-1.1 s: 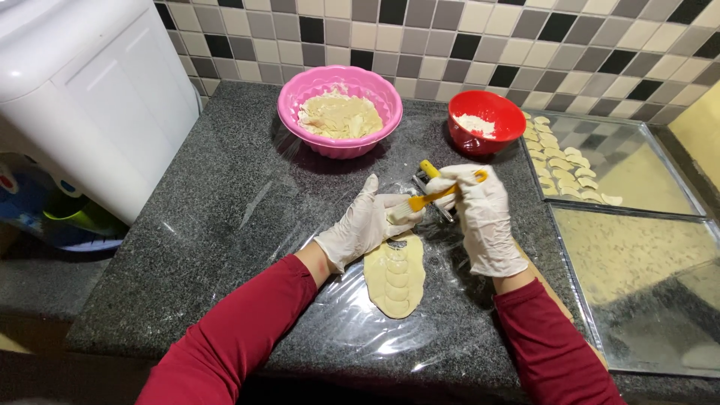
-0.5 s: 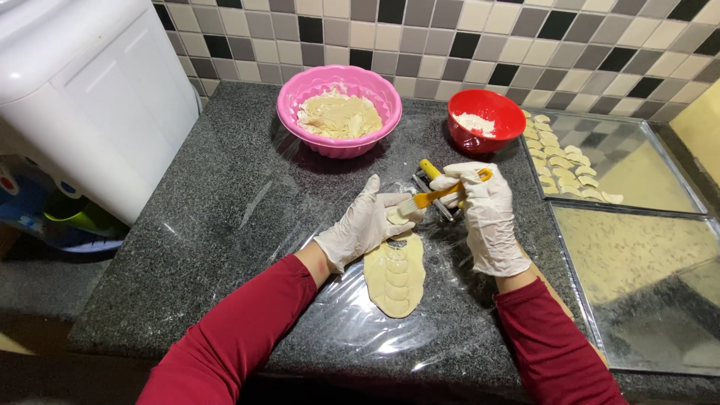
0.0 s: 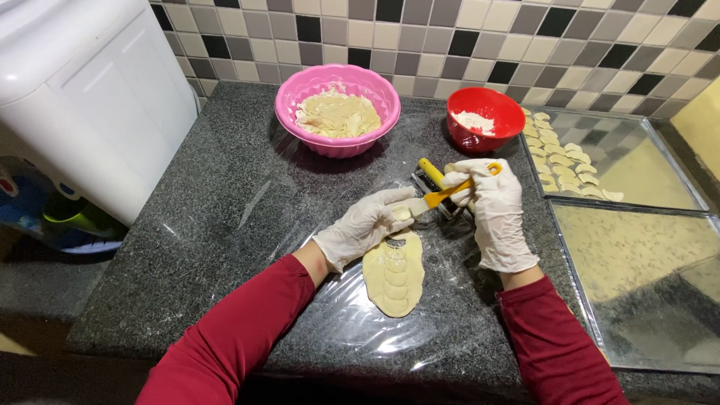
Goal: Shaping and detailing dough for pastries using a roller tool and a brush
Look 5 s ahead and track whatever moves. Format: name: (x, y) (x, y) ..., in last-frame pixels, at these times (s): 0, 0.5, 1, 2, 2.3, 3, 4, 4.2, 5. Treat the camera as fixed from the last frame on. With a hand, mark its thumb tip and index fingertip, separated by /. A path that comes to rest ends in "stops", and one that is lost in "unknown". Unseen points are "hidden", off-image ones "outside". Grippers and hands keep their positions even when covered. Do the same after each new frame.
orange pastry brush: (452, 190) (466, 185) (467, 185) (442, 194) (450, 191) (442, 194) (455, 188) (451, 190) (465, 181)
small cut dough piece: (401, 213) (395, 195) (397, 205) (392, 221) (396, 219) (396, 218) (407, 218) (404, 219) (414, 240)
left hand: (397, 219)/(414, 190) (397, 206)/(400, 183) (395, 194)/(402, 183) (402, 212)/(410, 198) (399, 213)/(407, 198) (399, 213)/(408, 196) (407, 209)/(410, 198) (410, 217)/(409, 200) (418, 237)/(424, 222)
right hand: (462, 163)/(459, 165) (475, 157)/(481, 158) (474, 155)/(483, 158) (451, 168)/(448, 172) (457, 165)/(455, 167) (447, 169)/(450, 174) (463, 162)/(466, 166) (458, 167)/(457, 168) (478, 157)/(489, 157)

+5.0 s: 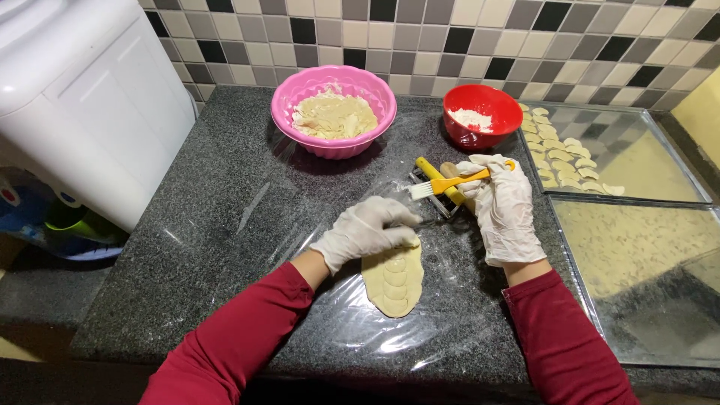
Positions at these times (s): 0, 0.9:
small cut dough piece: (412, 240) (405, 211)
left hand: (415, 236)/(421, 221) (403, 202)/(410, 199)

